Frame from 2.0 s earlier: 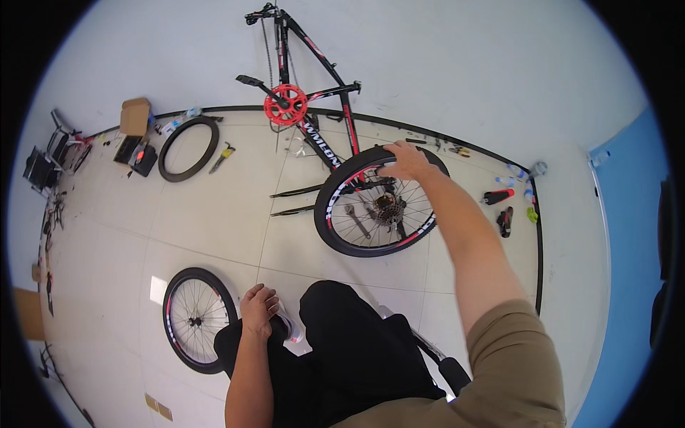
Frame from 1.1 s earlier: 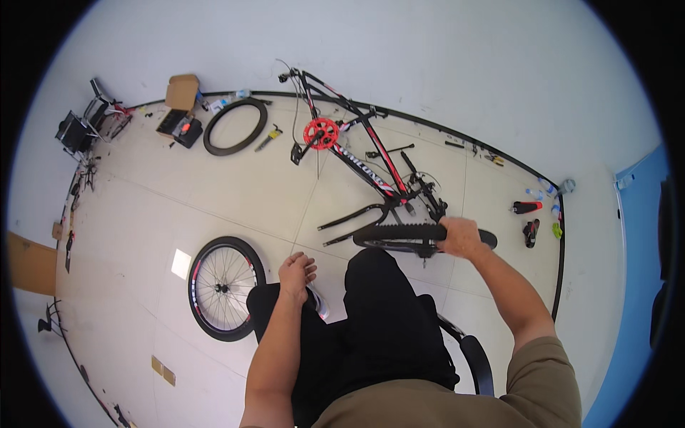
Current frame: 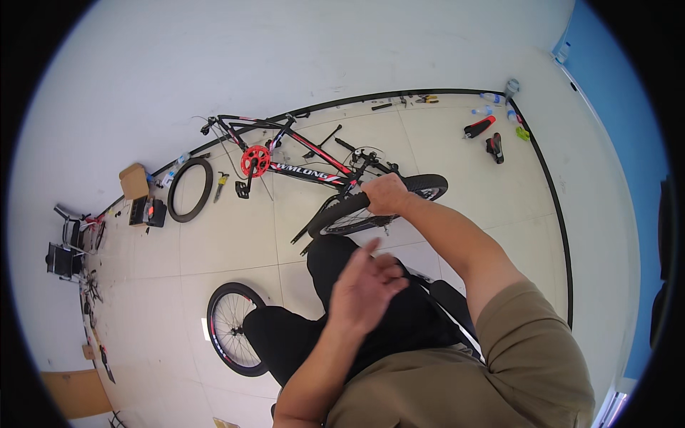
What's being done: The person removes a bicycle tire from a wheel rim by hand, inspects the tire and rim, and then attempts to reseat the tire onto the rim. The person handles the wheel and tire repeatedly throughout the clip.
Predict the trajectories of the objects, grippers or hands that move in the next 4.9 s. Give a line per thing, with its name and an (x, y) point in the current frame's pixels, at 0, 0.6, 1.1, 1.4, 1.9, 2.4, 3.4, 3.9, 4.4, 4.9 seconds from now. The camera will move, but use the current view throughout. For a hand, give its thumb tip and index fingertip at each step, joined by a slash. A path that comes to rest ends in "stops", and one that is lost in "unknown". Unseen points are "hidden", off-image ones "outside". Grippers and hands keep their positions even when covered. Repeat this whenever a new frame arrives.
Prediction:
left hand: (355, 255)/(373, 243) (414, 236)/(441, 240) (412, 233)/(437, 233) (407, 231)/(422, 228) (405, 324)/(408, 293) (441, 415)/(447, 413) (234, 315)/(220, 302) (219, 351)/(210, 349) stops
right hand: (372, 203)/(371, 197) (376, 200)/(374, 194) (376, 197)/(375, 190) (383, 197)/(385, 185) (386, 197)/(389, 183) (379, 200)/(383, 191) (384, 193)/(389, 185) (381, 192)/(384, 182) (383, 188)/(388, 176) (389, 184)/(396, 174)

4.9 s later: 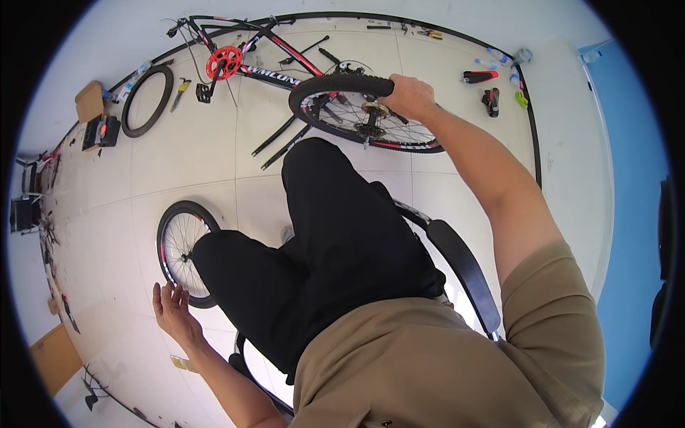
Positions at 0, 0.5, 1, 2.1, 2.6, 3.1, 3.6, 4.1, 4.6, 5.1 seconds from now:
rear bicycle wheel with sprockets: (371, 116) (373, 117) (405, 131) (436, 133) (455, 125) (407, 134) (408, 152) (413, 161) (433, 147) (451, 137)
left hand: (163, 288)/(156, 282) (170, 286)/(163, 282) (165, 303)/(167, 296) (179, 284)/(183, 277) (180, 287)/(184, 282) (182, 285)/(185, 280) (181, 283)/(184, 277) (182, 285)/(185, 278) (186, 285)/(188, 279) (178, 293)/(173, 291)
right hand: (383, 99)/(392, 90) (398, 102)/(408, 91) (447, 147)/(455, 144) (474, 122)/(478, 116) (502, 121)/(510, 108) (443, 136)/(458, 122) (432, 146)/(452, 118) (432, 150)/(443, 135) (473, 121)/(478, 123) (501, 108)/(504, 103)

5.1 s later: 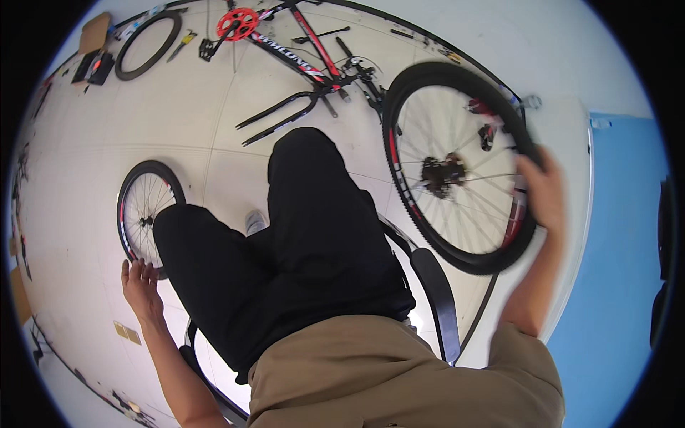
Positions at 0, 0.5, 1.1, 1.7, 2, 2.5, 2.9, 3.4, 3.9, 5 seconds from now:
rear bicycle wheel with sprockets: (456, 169) (408, 161) (404, 177) (408, 192) (400, 199) (420, 198) (478, 180) (404, 167) (414, 190) (413, 212)
right hand: (516, 158)/(519, 153) (426, 126)/(439, 129) (425, 175)/(440, 167) (418, 176)/(427, 156) (411, 173)/(427, 151) (450, 180)/(457, 163) (550, 196)/(560, 160) (426, 166)/(447, 143) (445, 229)/(467, 210) (432, 198)/(438, 185)

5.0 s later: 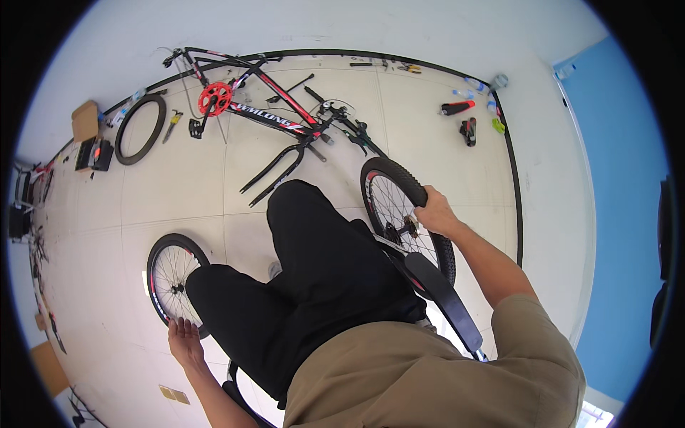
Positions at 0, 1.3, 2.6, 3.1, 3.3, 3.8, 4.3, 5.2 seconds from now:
rear bicycle wheel with sprockets: (408, 227) (380, 192) (412, 201) (404, 179) (375, 187) (392, 205) (402, 228) (447, 159)
right hand: (421, 208)/(423, 196) (393, 187)/(404, 164) (450, 197)/(453, 184) (446, 175)/(451, 162) (392, 185)/(399, 171) (427, 231)/(438, 211) (412, 214)/(417, 186) (523, 147)/(527, 99)

